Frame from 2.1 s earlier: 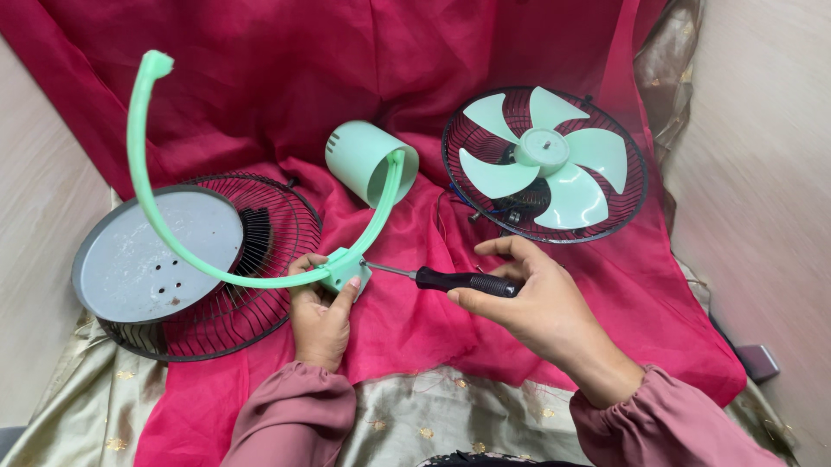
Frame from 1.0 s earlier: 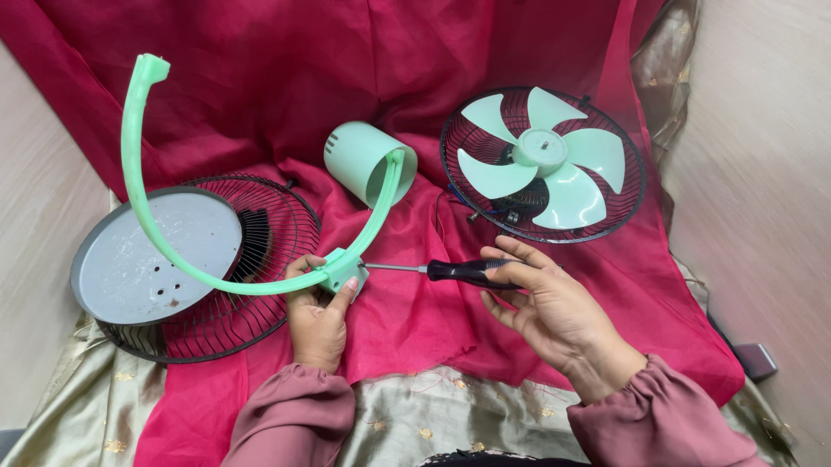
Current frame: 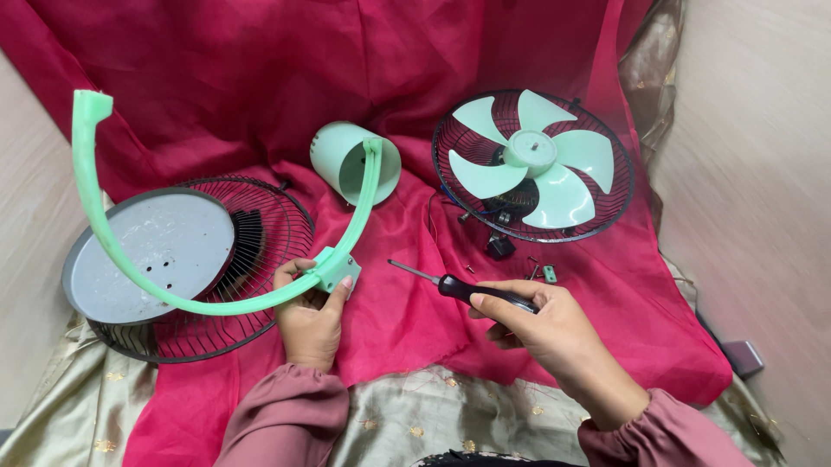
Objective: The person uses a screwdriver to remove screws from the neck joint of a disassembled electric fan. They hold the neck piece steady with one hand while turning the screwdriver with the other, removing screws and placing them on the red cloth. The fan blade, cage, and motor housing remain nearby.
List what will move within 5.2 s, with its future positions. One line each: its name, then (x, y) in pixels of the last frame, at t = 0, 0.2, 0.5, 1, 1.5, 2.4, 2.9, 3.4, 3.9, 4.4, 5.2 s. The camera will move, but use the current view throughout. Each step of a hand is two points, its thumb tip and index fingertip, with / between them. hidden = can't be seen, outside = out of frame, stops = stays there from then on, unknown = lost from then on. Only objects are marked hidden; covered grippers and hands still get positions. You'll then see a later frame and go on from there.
mint green curved fan neck bracket: (334, 270) (338, 268) (338, 268) (346, 269) (355, 274) stops
black-handled screwdriver: (465, 291) (448, 292) (430, 292) (430, 253) (399, 263) (387, 244) stops
left hand: (350, 280)/(313, 263) (355, 279)/(317, 265) (358, 280)/(319, 265) (363, 281)/(323, 262) (371, 289)/(347, 259) (376, 293)/(347, 258) (376, 292)/(344, 260) (377, 292)/(345, 262) (378, 293)/(348, 264) (372, 291)/(345, 262) (368, 290)/(344, 263)
right hand: (481, 299)/(474, 295) (462, 312)/(458, 292) (441, 312)/(440, 290) (435, 291)/(428, 261) (389, 276)/(390, 251) (382, 271)/(385, 266) (382, 265)/(383, 266) (382, 269)/(384, 266) (386, 271)/(387, 267) (378, 270)/(382, 268) (374, 276)/(387, 269)

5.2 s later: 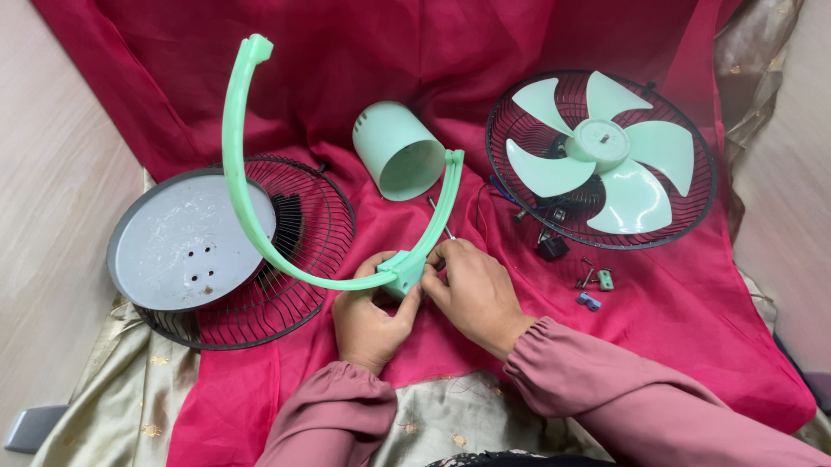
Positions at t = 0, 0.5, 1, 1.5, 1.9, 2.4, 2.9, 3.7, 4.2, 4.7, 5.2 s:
black-handled screwdriver: (453, 239) (453, 239) (453, 239) (453, 239) (453, 239) (479, 285) (495, 278) (521, 302) (507, 304) (502, 294) (494, 314)
small silver screw: hidden (446, 274) (486, 276) (525, 279) (525, 279) (525, 279) hidden hidden hidden hidden hidden
left hand: (419, 286)/(396, 256) (423, 287)/(398, 257) (411, 274)/(394, 254) (428, 285)/(398, 250) (405, 274)/(372, 243) (403, 276)/(378, 246) (397, 274)/(377, 240) stops
right hand: (426, 273)/(438, 265) (453, 278)/(465, 274) (509, 276)/(505, 262) (495, 312)/(508, 296) (481, 332)/(504, 286) (470, 325)/(498, 297) (492, 295)/(509, 281) (527, 279)/(530, 251) (509, 286)/(514, 257) (476, 277)/(489, 244) (475, 295)/(457, 263)

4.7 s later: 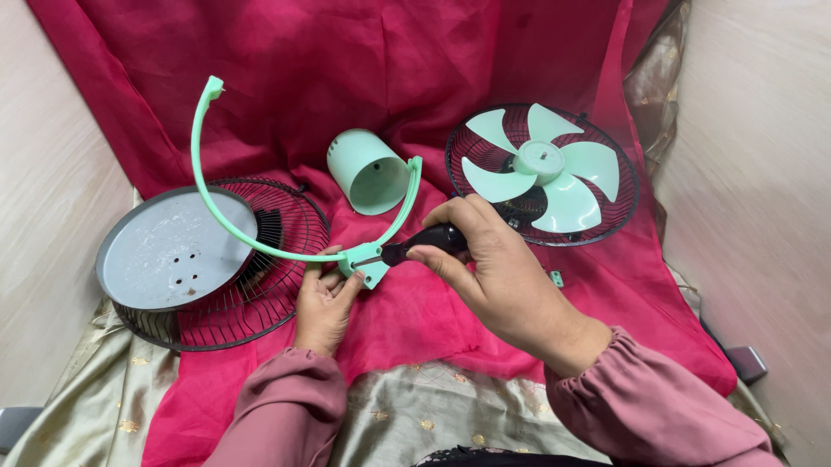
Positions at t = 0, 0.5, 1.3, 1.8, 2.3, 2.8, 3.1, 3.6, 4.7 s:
black-handled screwdriver: (415, 246) (406, 259) (428, 279) (425, 289) (443, 282) (438, 281) (432, 281) (438, 285) (439, 290)
left hand: (358, 275)/(338, 246) (361, 276)/(341, 245) (369, 283)/(351, 250) (372, 286)/(353, 251) (372, 286)/(351, 252) (370, 284)/(351, 251) (370, 284)/(348, 248) (385, 285)/(346, 253) (381, 284)/(345, 251)
right hand: (413, 254)/(425, 228) (412, 269)/(397, 244) (435, 292)/(423, 287) (421, 312)/(424, 276) (473, 254)/(445, 283) (455, 297)/(430, 278) (450, 306)/(426, 265) (468, 263)/(439, 276) (465, 284)/(448, 274)

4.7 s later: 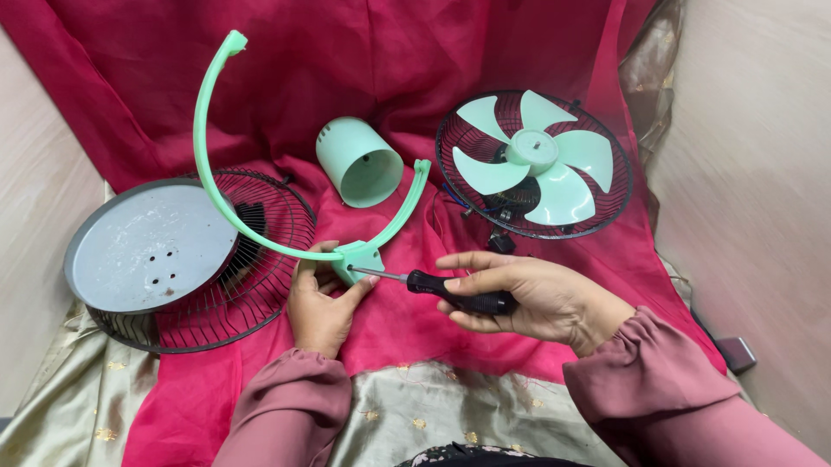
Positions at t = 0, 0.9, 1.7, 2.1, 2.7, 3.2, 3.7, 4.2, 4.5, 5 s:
black-handled screwdriver: (435, 285) (407, 275) (416, 288) (415, 270) (411, 270) (414, 279) (414, 280) (417, 272) (422, 277) (411, 268)
right hand: (462, 279)/(443, 269) (430, 297)/(400, 260) (425, 280)/(434, 293) (424, 292)/(408, 242) (414, 256)/(437, 228) (412, 306)/(404, 266) (435, 255)/(440, 236) (450, 233)/(421, 238) (445, 274)/(461, 237) (419, 283)/(445, 252)

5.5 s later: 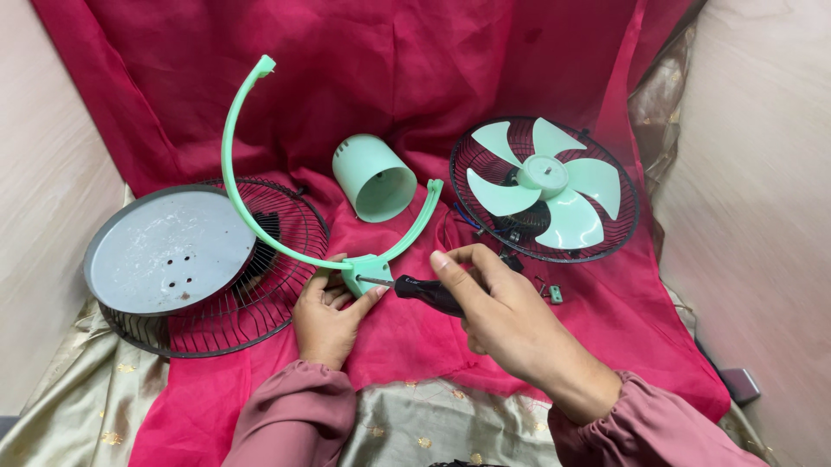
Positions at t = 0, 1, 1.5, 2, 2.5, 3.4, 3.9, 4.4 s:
black-handled screwdriver: (419, 289) (427, 295) (419, 298) (414, 290) (416, 292) (424, 270) (426, 288) (427, 275)
right hand: (443, 263)/(441, 274) (431, 316)/(445, 288) (439, 306)/(439, 301) (414, 290)/(424, 261) (415, 310)/(434, 282) (444, 292)/(438, 248) (433, 265)/(483, 216) (438, 294)/(436, 249)

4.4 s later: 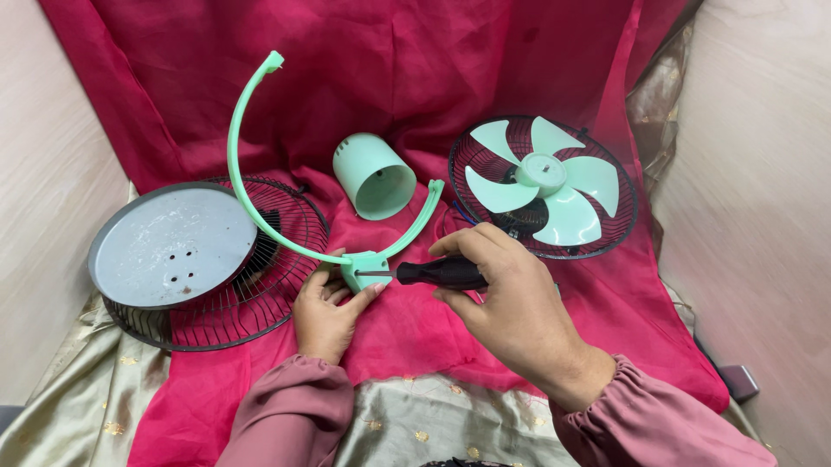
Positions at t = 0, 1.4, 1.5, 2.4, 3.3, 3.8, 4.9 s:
black-handled screwdriver: (426, 272) (450, 280) (451, 285) (482, 295) (480, 296) (463, 288) (471, 292)
right hand: (437, 292)/(435, 247) (471, 293)/(482, 270) (480, 295)/(488, 278) (499, 321)/(517, 305) (497, 321)/(514, 304) (482, 319)/(497, 295) (486, 324)/(506, 307)

